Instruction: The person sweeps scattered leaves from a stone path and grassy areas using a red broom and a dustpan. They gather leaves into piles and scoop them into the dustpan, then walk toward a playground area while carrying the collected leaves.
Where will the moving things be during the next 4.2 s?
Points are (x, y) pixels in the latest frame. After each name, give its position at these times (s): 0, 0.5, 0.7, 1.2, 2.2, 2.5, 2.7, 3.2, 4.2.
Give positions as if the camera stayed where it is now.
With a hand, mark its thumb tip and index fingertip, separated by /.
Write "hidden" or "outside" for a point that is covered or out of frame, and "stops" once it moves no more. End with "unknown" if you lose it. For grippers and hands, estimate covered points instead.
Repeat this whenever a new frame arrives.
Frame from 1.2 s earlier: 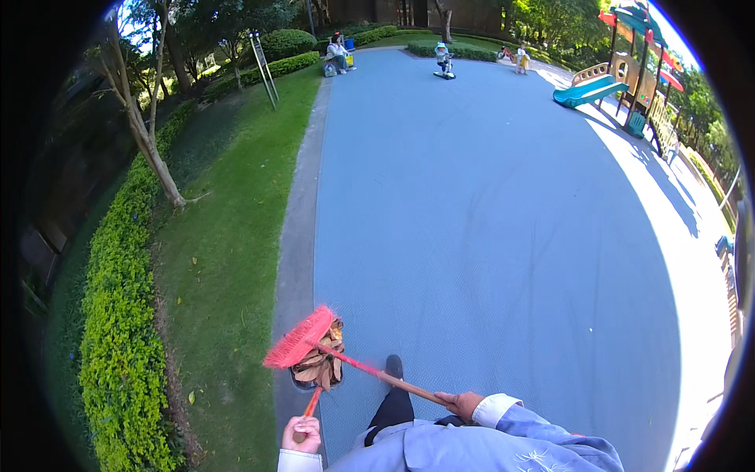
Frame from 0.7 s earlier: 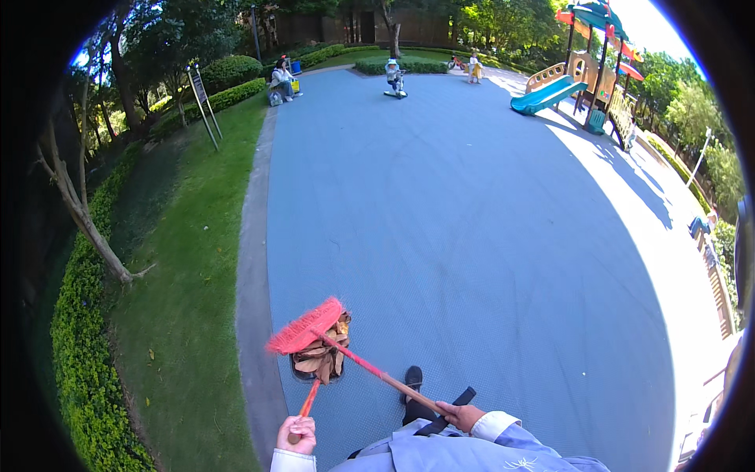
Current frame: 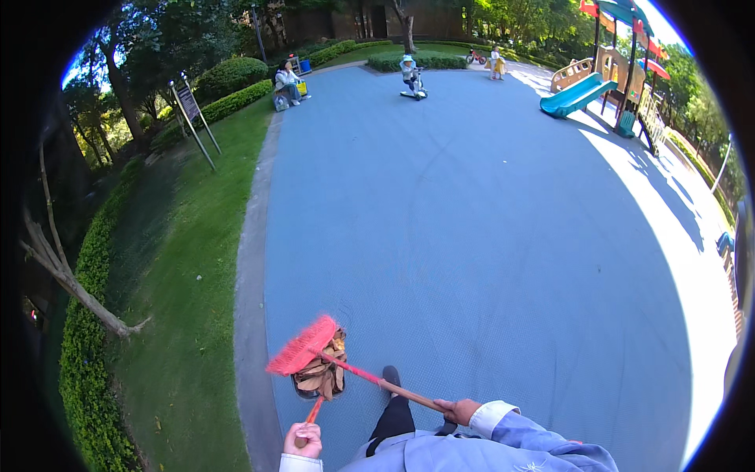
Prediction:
red broom with wooden handle: (352, 369) (375, 236) (376, 198) (368, 157) (372, 102) (367, 101) (367, 93) (365, 84) (361, 72)
long-handled dustpan of dry leaves: (320, 376) (350, 217) (358, 181) (354, 141) (364, 92) (359, 92) (359, 86) (360, 76) (356, 66)
left hand: (302, 425)/(301, 428) (325, 246)/(324, 250) (339, 202)/(338, 206) (346, 152)/(345, 154) (357, 95)/(356, 95) (353, 94)/(353, 95) (353, 88)/(353, 88) (354, 77)/(354, 78) (352, 67)/(352, 68)
right hand: (445, 415)/(435, 402) (442, 279)/(436, 269) (437, 230)/(433, 225) (420, 168)/(414, 166) (402, 105)/(399, 106) (394, 102)/(391, 103) (391, 93)/(389, 94) (387, 86)/(385, 87) (377, 73)/(376, 73)

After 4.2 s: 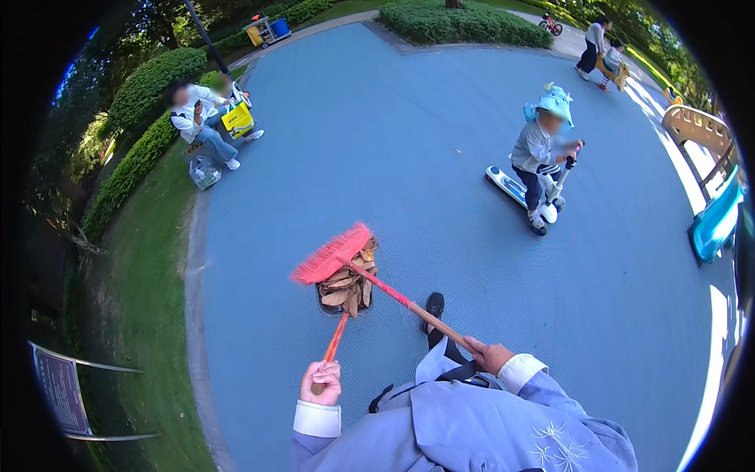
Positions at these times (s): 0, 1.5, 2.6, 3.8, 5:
red broom with wooden handle: (377, 283) (350, 59) (335, 33) (322, 24) (311, 21)
long-handled dustpan of dry leaves: (346, 290) (337, 53) (328, 20) (316, 17) (307, 14)
left hand: (322, 363)/(321, 368) (316, 61)/(316, 61) (321, 23)/(321, 23) (310, 19)/(310, 19) (305, 15)/(305, 16)
right hand: (475, 357)/(468, 338) (384, 63)/(380, 64) (365, 31)/(362, 30) (342, 22)/(340, 22) (329, 17)/(328, 18)

